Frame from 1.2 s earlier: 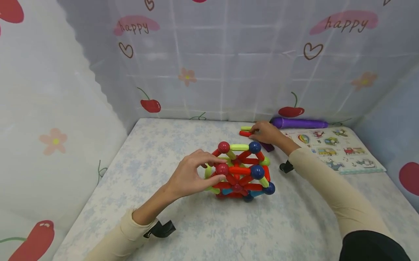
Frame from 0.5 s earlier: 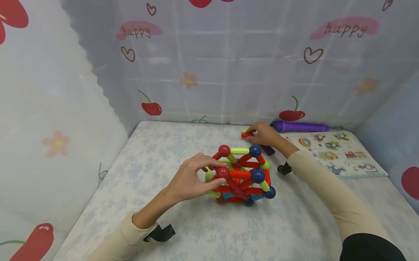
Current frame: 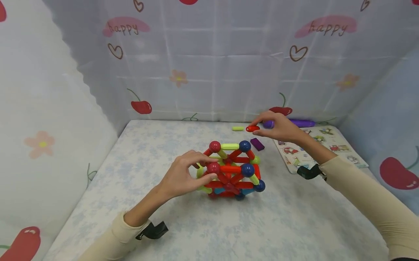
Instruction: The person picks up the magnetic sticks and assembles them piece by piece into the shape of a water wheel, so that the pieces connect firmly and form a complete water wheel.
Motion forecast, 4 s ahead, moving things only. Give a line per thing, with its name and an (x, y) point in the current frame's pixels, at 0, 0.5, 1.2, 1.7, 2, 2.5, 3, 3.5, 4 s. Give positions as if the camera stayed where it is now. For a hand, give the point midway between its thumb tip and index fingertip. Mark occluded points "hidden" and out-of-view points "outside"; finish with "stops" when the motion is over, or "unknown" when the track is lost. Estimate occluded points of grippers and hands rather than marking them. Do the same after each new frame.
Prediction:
short red magnetic stick: (253, 128) (249, 153) (247, 157) stops
short lime-green magnetic stick: (238, 128) (238, 128) (238, 128) (238, 128) (238, 128) (238, 128) (236, 129) (238, 132) (236, 114)
left hand: (218, 170) (218, 170) (218, 170) (218, 170) (218, 172) (216, 172) (203, 163) (200, 158) (202, 159)
right hand: (254, 131) (252, 153) (250, 158) (250, 158) (250, 160) (248, 123) (238, 129) (241, 133) (239, 118)

